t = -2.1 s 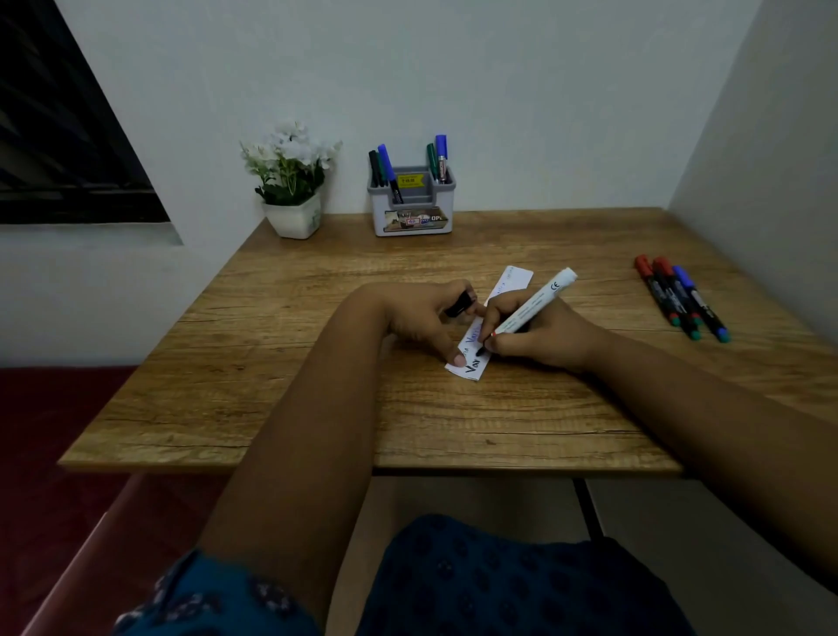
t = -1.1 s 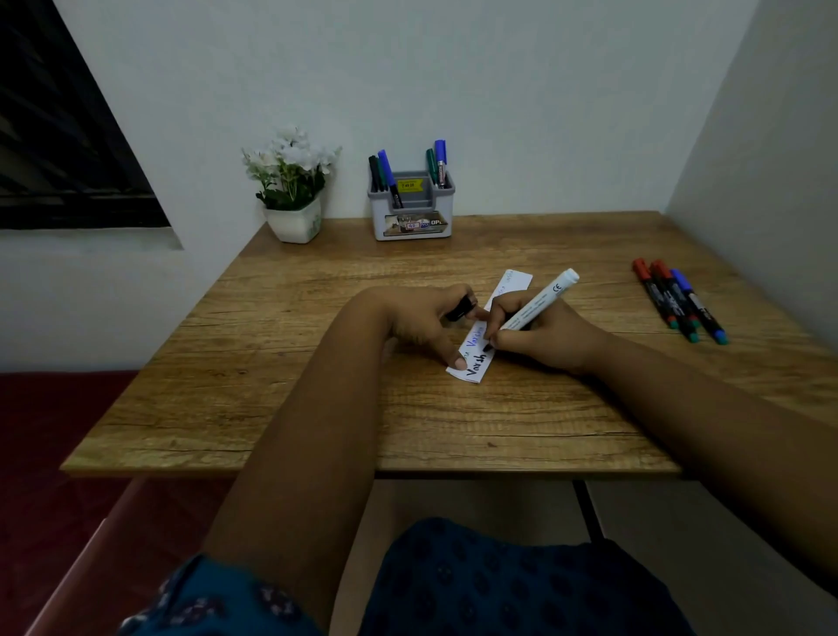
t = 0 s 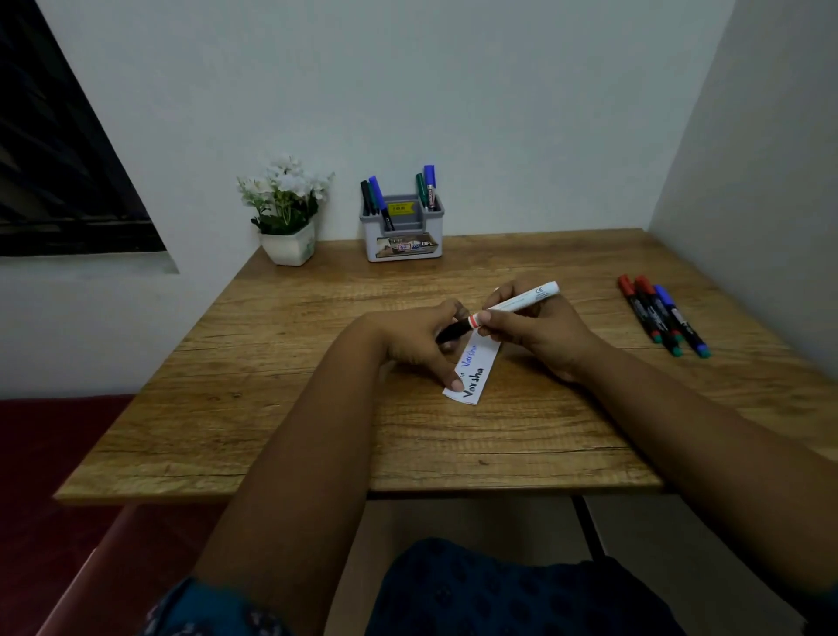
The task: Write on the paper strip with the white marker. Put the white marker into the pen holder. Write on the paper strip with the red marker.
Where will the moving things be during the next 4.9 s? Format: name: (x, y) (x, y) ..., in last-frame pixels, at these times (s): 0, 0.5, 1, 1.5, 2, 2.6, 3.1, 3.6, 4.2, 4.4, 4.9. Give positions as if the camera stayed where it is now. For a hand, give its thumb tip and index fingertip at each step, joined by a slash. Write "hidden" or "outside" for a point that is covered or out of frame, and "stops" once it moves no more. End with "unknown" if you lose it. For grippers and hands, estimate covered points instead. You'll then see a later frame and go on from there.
white marker: (515, 304) (509, 303) (459, 211) (410, 162) (392, 193) stops
wide black marker cap: (452, 332) (458, 328) (443, 221) (431, 132) (391, 176) (382, 180) stops
red marker with black barrel: (639, 309) (639, 309) hidden hidden hidden (641, 312) (611, 305) (548, 269) (536, 276) (528, 283) (529, 301)
red marker cap: (626, 286) (626, 286) hidden hidden hidden (623, 286) (593, 289) (503, 299) (461, 301) stops
white paper strip: (482, 349) (494, 353) (485, 329) (481, 334) (481, 334) (481, 334) (487, 332) (492, 330) (481, 333) stops
left hand: (462, 386)/(470, 329) (480, 385)/(471, 321) (465, 357)/(485, 335) (470, 344)/(482, 322) (468, 345)/(482, 325) (467, 340)/(488, 323) (488, 334)/(495, 317) (488, 335)/(495, 319) (479, 346)/(474, 316) (471, 365)/(472, 319) (465, 369)/(470, 307)
right hand: (481, 318)/(487, 313) (473, 314)/(481, 317) (475, 212)/(473, 223) (434, 141)/(433, 128) (420, 176)/(401, 162) (634, 287)/(636, 283) (612, 308)/(618, 311) (524, 278)/(516, 276) (506, 308)/(509, 288) (497, 322)/(489, 322) (490, 339)/(482, 339)

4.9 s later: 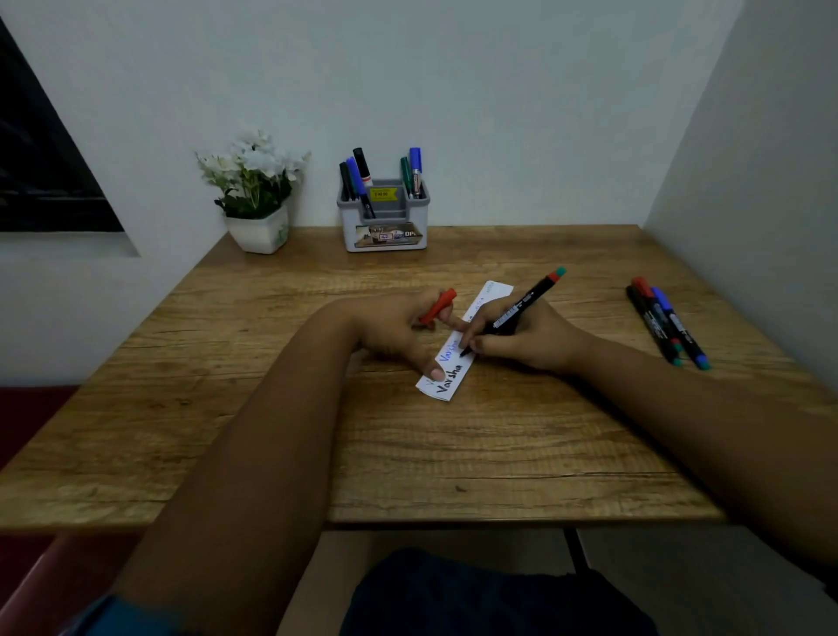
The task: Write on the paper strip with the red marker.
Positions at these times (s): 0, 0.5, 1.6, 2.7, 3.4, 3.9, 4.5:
red marker with black barrel: (519, 307) (523, 298) (514, 288) (513, 290) (520, 282) (517, 285) (532, 270)
left hand: (445, 378)/(454, 306) (450, 365)/(456, 319) (452, 364)/(457, 302) (453, 363)/(457, 305) (457, 364)/(460, 303) (457, 365)/(459, 308) (466, 369)/(474, 319)
right hand: (474, 344)/(465, 343) (478, 328)/(470, 333) (475, 334)/(471, 336) (474, 335)/(471, 336) (479, 323)/(478, 327) (475, 319)/(479, 327) (492, 281)/(493, 276)

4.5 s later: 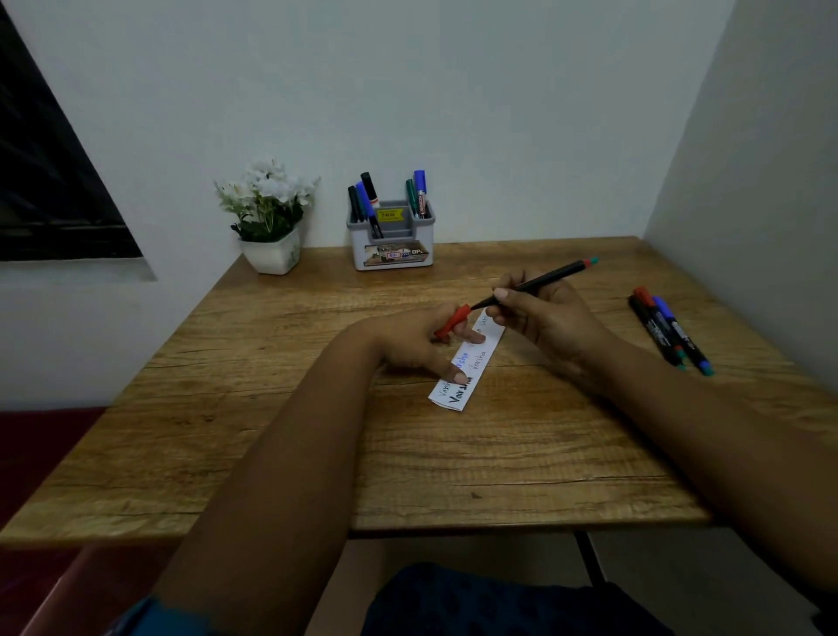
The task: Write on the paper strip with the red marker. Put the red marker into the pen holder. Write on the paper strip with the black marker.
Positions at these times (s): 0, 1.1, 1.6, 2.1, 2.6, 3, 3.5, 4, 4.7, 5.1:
red marker with black barrel: (537, 283) (496, 305) (435, 249) (392, 186) (375, 197) stops
red marker cap: (453, 321) (451, 340) (431, 240) (416, 161) (366, 180) stops
black marker with green end: (657, 334) (657, 334) (657, 334) hidden hidden hidden (657, 328) (516, 294) (519, 287) (525, 277)
slim black marker cap: (636, 307) (636, 307) (636, 307) hidden hidden hidden (641, 308) (478, 314) (469, 318) (440, 316)
white paper strip: (473, 354) (473, 354) (476, 347) (459, 337) (464, 351) stops
left hand: (477, 380)/(482, 331) (483, 389)/(481, 318) (462, 371)/(481, 334) (446, 360)/(464, 328) (446, 360)/(465, 328) (456, 347)/(469, 330) (469, 342)/(470, 334) (467, 348)/(484, 318) (472, 354)/(472, 338) (463, 357)/(455, 326)
right hand: (499, 294)/(499, 289) (461, 322)/(467, 319) (447, 242)/(464, 237) (425, 169)/(414, 159) (417, 181)/(390, 153) (502, 239)/(489, 239) (642, 345)/(664, 339) (527, 282)/(521, 278) (518, 270)/(511, 287) (493, 294)/(501, 293)

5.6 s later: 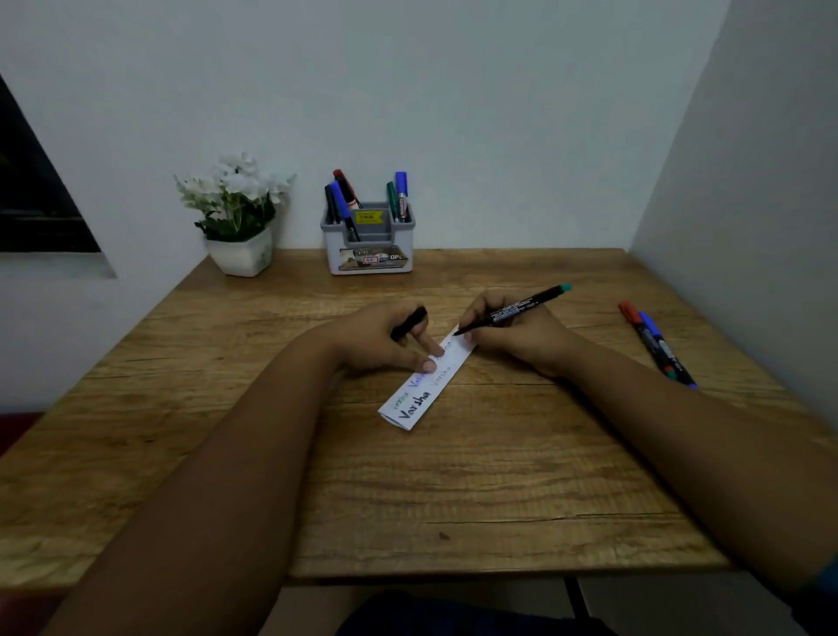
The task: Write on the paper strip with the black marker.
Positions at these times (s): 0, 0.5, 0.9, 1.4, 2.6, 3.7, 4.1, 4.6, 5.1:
black marker with green end: (516, 308) (498, 304) (491, 311) (499, 303) (489, 304) (488, 301) (488, 299) (491, 296) (493, 293)
left hand: (434, 373)/(420, 343) (438, 371)/(439, 327) stops
right hand: (471, 337)/(466, 327) (458, 346)/(458, 348) (453, 354)/(451, 355) (458, 343)/(456, 346) (454, 344)/(451, 349) (455, 340)/(452, 343) (454, 337)/(452, 341) (456, 337)/(456, 342) (463, 331)/(458, 336)

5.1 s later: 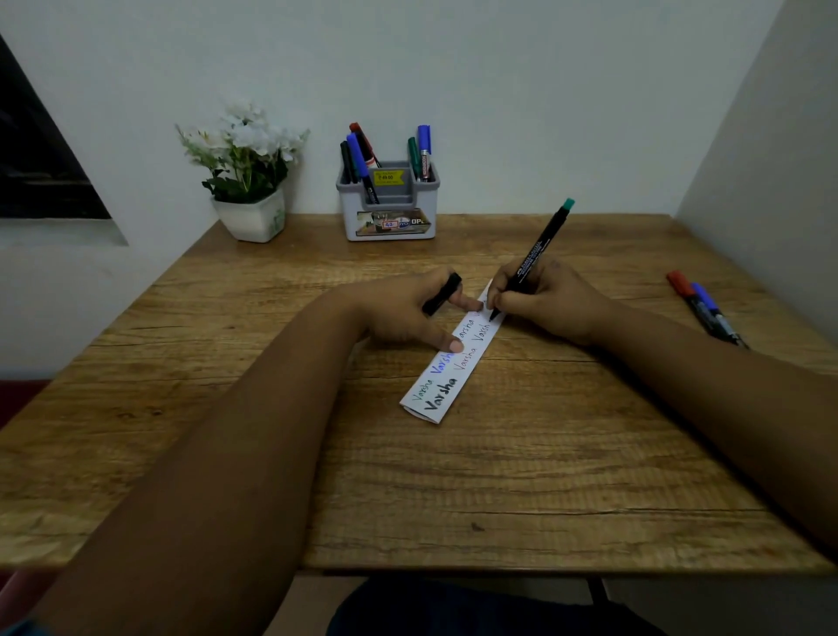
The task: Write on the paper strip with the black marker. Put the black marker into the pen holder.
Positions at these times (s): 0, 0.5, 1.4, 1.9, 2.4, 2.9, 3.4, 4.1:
black marker with green end: (534, 256) (556, 243) (547, 255) (516, 271) (500, 278) (447, 217) (414, 115) (378, 152)
slim black marker cap: (441, 294) (442, 294) (443, 293) (463, 299) (478, 261) (494, 219) (434, 85) (365, 131)
right hand: (492, 301)/(488, 306) (506, 277)/(502, 285) (528, 247)/(510, 259) (469, 277)/(471, 296) (454, 297)/(464, 291) (461, 209)/(467, 227) (427, 101)/(429, 108) (400, 143)/(383, 109)

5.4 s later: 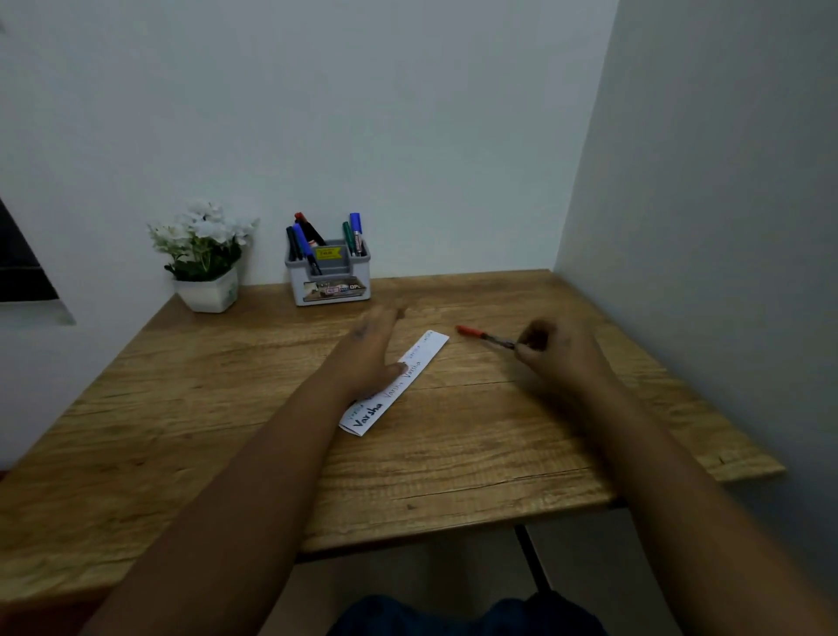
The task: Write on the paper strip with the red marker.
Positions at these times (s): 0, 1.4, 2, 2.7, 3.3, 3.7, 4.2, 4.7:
red marker with black barrel: (495, 340) (431, 315) (461, 302) (456, 311) (455, 312) (457, 307) stops
red marker cap: (469, 332) (408, 347) (391, 353) (383, 353) stops
white paper strip: (398, 380) (390, 395) stops
left hand: (407, 366)/(408, 307) (421, 349)/(407, 374) (409, 360)/(413, 344) (408, 370)/(413, 342) stops
right hand: (518, 347)/(520, 346) (415, 326)/(414, 331) (445, 306)/(445, 313) (425, 345)/(418, 346) (423, 347)/(420, 349) (424, 340)/(421, 343) stops

